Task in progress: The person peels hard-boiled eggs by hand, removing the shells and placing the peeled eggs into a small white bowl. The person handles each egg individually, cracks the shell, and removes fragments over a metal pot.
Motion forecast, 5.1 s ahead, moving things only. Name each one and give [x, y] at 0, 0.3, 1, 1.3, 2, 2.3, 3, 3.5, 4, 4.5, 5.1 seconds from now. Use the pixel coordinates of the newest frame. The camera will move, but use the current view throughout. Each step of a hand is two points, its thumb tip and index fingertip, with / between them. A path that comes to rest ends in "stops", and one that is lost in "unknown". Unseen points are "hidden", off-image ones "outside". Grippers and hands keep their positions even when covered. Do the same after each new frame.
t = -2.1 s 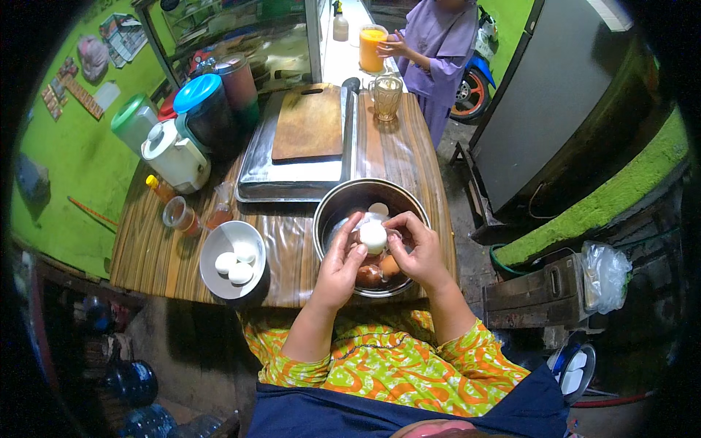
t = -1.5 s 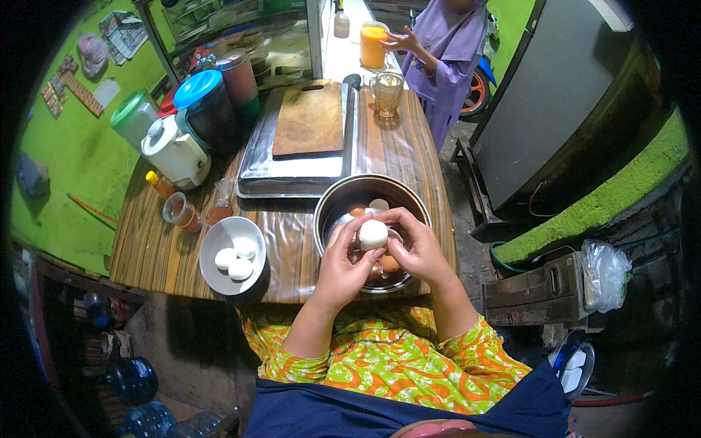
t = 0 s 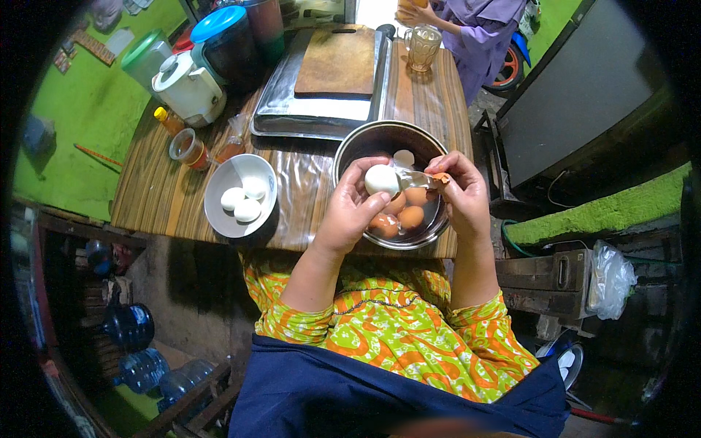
hard-boiled egg: [381, 181] [372, 179] [381, 173] [391, 186] [392, 189] [393, 188] [392, 188] [393, 188] [394, 188] [393, 188] [389, 185]
left hand: [387, 197]/[383, 160] [360, 193]/[374, 157] [368, 180]/[373, 153] [397, 194]/[389, 168] [403, 197]/[393, 175] [403, 195]/[393, 172] unknown
right hand: [436, 173]/[435, 171] [456, 163]/[457, 161] [447, 163]/[442, 148] [401, 203]/[402, 165] [409, 203]/[407, 173] [408, 202]/[408, 172] [408, 199]/[405, 171] [408, 199]/[406, 171] [412, 197]/[406, 169] [410, 197]/[405, 170] [419, 180]/[417, 154]

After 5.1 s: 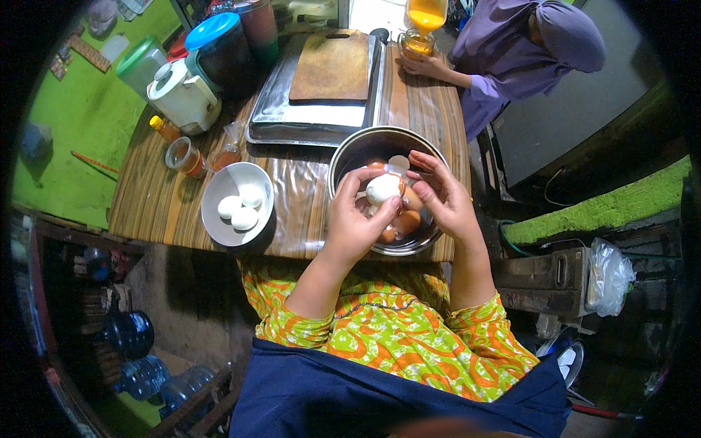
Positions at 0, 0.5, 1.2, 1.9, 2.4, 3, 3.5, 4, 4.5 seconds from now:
left hand: [395, 199]/[382, 173] [393, 207]/[384, 176] [392, 203]/[381, 173] [388, 201]/[378, 171] [394, 205]/[384, 171] [397, 205]/[386, 172] [394, 202]/[384, 172] [381, 190]/[374, 162] [384, 189]/[377, 164]
right hand: [414, 185]/[412, 159] [431, 161]/[424, 148] [431, 166]/[426, 152] [440, 163]/[433, 157] [398, 202]/[395, 168] [405, 196]/[393, 166] [405, 192]/[393, 170] [409, 176]/[394, 163] [393, 198]/[384, 160]

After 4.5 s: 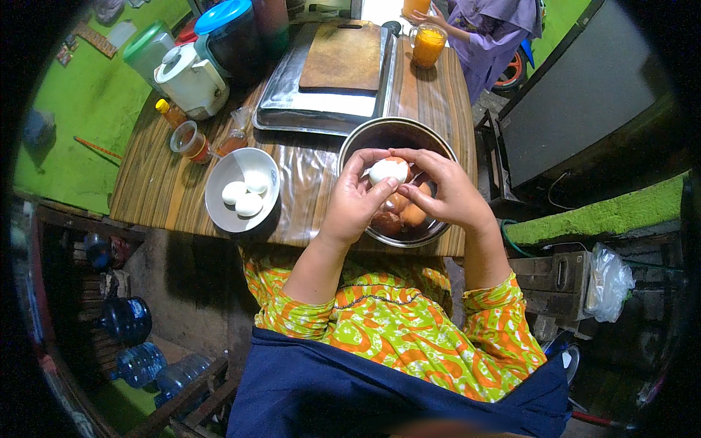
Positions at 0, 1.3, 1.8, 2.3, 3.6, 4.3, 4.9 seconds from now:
hard-boiled egg: [389, 172] [377, 173] [218, 176] [249, 174] [261, 195] stops
hard-boiled egg: [385, 159] [385, 159] [385, 159] hidden [397, 176] [392, 176] [388, 170]
left hand: [394, 180]/[387, 155] [382, 189]/[381, 151] [223, 182]/[211, 159] [254, 174]/[247, 154] [388, 194]/[386, 159] [392, 190]/[385, 162] [377, 175]/[381, 148]
right hand: [402, 189]/[394, 151] [447, 163]/[433, 144] [433, 167]/[417, 152] [387, 165]/[383, 153] [400, 182]/[392, 157] [412, 174]/[409, 157] [423, 165]/[416, 158]

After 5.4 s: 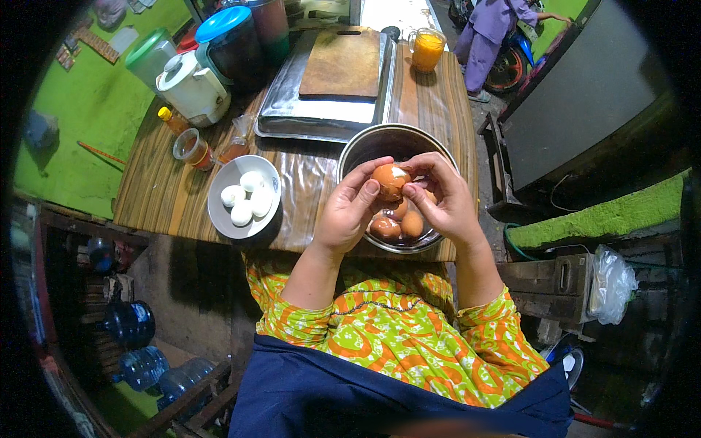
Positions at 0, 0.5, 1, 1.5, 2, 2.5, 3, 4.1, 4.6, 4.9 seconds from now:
hard-boiled egg: [390, 182] [386, 174] [388, 176] [384, 175] [385, 176] [382, 178] [377, 177] [373, 170] [378, 176] [381, 178]
left hand: [372, 179]/[388, 158] [362, 170]/[382, 156] [370, 171]/[391, 160] [373, 176]/[390, 161] [370, 171]/[394, 168] [360, 167]/[385, 159] [352, 165]/[384, 163] [349, 162]/[378, 159] [359, 167]/[388, 173] [360, 164]/[389, 176]
right hand: [404, 188]/[406, 167] [410, 191]/[409, 177] [403, 186]/[406, 164] [397, 188]/[404, 172] [398, 187]/[404, 173] [399, 189]/[403, 170] [393, 189]/[398, 172] [417, 184]/[411, 169] [402, 190]/[400, 173] [402, 192]/[401, 176]

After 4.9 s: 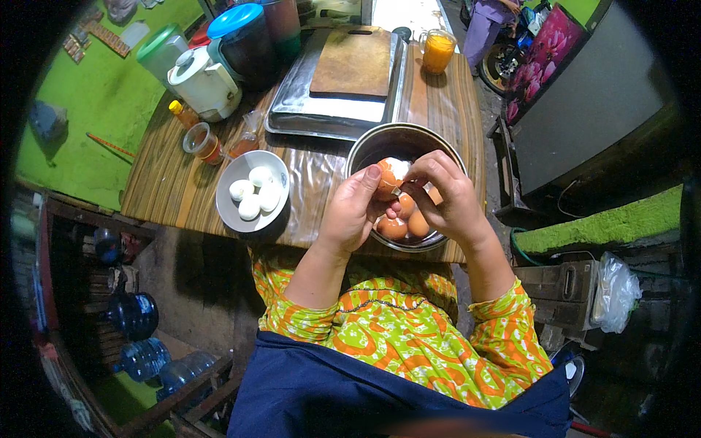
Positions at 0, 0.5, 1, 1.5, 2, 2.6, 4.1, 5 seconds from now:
left hand: [370, 162]/[398, 175] [365, 160]/[393, 160] [378, 173]/[392, 156] [385, 176]/[399, 164] [383, 172]/[399, 163] [378, 170]/[384, 151] [386, 174]/[395, 165] [402, 204]/[393, 156]
right hand: [411, 192]/[410, 175] [417, 195]/[417, 179] [416, 186]/[414, 164] [413, 186]/[418, 167] [412, 188]/[417, 174] [419, 176]/[420, 164] [419, 198]/[417, 185] [419, 174]/[410, 163]

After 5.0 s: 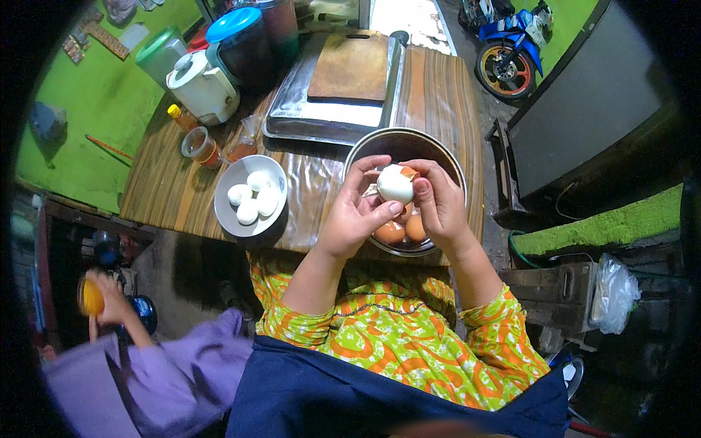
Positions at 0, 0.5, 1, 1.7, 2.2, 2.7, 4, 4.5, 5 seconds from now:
hard-boiled egg: [395, 184] [391, 186] [402, 173] [402, 176] [391, 173] [393, 182] [392, 186] [375, 182] [372, 183]
left hand: [399, 207]/[389, 160] [383, 208]/[393, 160] [401, 183]/[392, 162] [397, 183]/[394, 168] [378, 176]/[391, 161] [399, 194]/[391, 155] [401, 202]/[389, 167] [373, 194]/[375, 158] [381, 198]/[374, 155]
right hand: [415, 178]/[406, 167] [428, 159]/[416, 159] [416, 200]/[417, 176] [409, 203]/[417, 187] [412, 196]/[422, 181] [434, 183]/[441, 170] [415, 189]/[405, 172] [423, 176]/[414, 166] [392, 187]/[389, 167]

